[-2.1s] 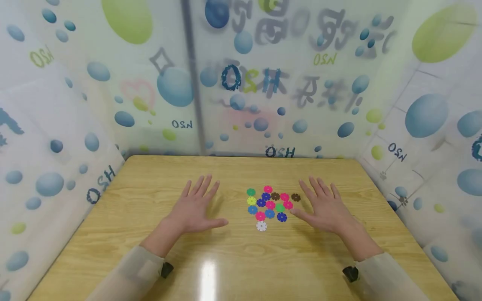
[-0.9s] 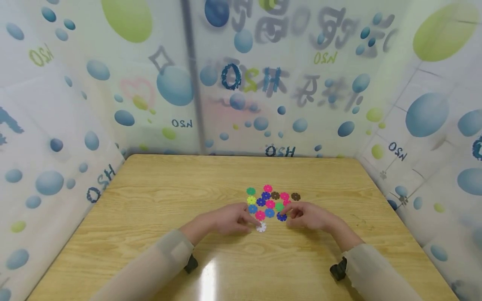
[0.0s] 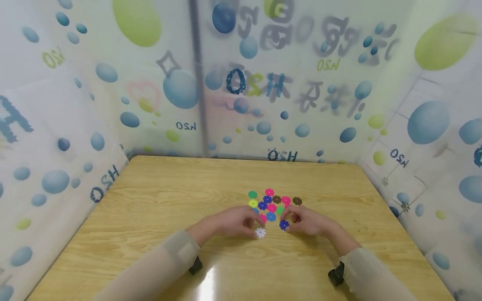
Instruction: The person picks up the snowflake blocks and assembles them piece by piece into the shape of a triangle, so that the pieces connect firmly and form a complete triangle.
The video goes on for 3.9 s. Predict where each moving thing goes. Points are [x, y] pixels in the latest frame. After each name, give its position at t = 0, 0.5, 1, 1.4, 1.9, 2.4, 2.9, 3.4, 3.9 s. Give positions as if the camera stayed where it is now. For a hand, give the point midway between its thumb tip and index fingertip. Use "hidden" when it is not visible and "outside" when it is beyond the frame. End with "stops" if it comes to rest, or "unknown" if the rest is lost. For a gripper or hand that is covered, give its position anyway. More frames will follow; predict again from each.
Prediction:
white snowflake block: [261, 232] [260, 233] [258, 234] [256, 225] [255, 211] stops
dark blue snowflake block: [284, 225] [284, 227] [285, 229] [287, 229] [283, 216] [274, 210] [267, 208] stops
left hand: [257, 233] [256, 235] [255, 235] [254, 225] [252, 209] [253, 204] [253, 206] [253, 205] [255, 212]
right hand: [279, 225] [279, 228] [281, 231] [282, 230] [279, 217] [273, 212] [265, 210] stops

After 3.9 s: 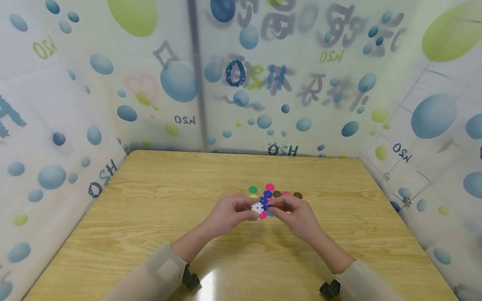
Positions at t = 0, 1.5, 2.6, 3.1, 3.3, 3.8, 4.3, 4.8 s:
brown snowflake block: [297, 196] [297, 196] [297, 196] [297, 196] [297, 196] [300, 197] [300, 199] [282, 205]
right hand: [264, 208] [262, 212] [294, 200] [295, 195] [294, 195] [296, 198] [297, 199] [279, 203]

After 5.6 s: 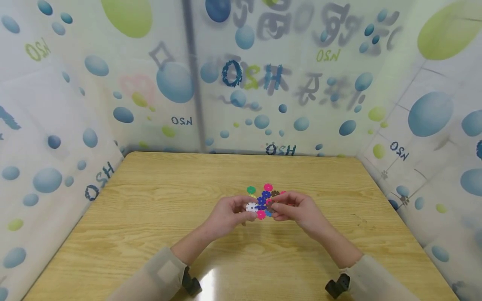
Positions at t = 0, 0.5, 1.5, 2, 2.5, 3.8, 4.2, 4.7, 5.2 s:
white snowflake block: [252, 207] [250, 207] [249, 210] [249, 212] [246, 215] [241, 214] stops
dark blue snowflake block: [260, 207] [257, 209] [258, 215] [257, 213] [254, 215] [249, 213] stops
brown snowflake block: [270, 207] [267, 210] [268, 215] [266, 214] [263, 215] [259, 213] stops
right hand: [269, 204] [266, 207] [264, 215] [263, 213] [262, 215] [281, 204] [276, 206] [279, 208] [274, 211]

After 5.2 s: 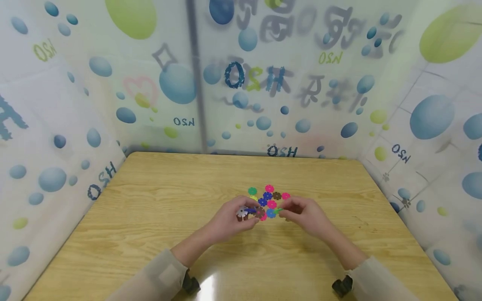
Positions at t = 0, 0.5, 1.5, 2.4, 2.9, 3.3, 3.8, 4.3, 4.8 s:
light green snowflake block: [278, 212] [271, 212] [270, 213] stops
right hand: [275, 212] [269, 215] [267, 216] [265, 217] [268, 217] [280, 212] [292, 206] [285, 208] [287, 210]

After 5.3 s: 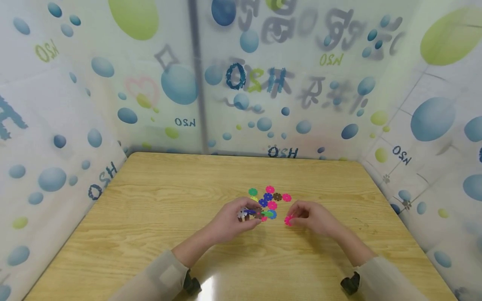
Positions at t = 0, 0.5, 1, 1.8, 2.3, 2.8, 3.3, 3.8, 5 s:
pink snowflake block: [288, 220] [281, 217] [279, 217] [278, 221] [277, 221] [276, 222] [277, 219] [278, 220] [274, 226]
right hand: [285, 220] [279, 214] [277, 214] [274, 217] [273, 216] [272, 216] [272, 220] [273, 220] [268, 225]

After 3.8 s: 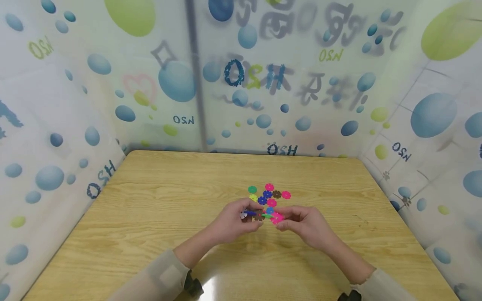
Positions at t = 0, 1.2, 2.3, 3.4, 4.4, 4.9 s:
white snowflake block: [244, 215] [244, 210] [255, 200] [255, 204] [257, 206] [260, 209]
brown snowflake block: [259, 216] [257, 218] [260, 220] [258, 223] [258, 225] [260, 228]
light green snowflake block: [268, 217] [265, 220] [261, 228] [258, 232] [257, 234] [259, 237]
pink snowflake block: [277, 218] [273, 224] [263, 238] [259, 241] [257, 244] [258, 248]
left hand: [259, 218] [257, 218] [255, 205] [255, 208] [257, 210] [259, 213]
right hand: [272, 218] [267, 223] [262, 230] [266, 211] [273, 216] [269, 210]

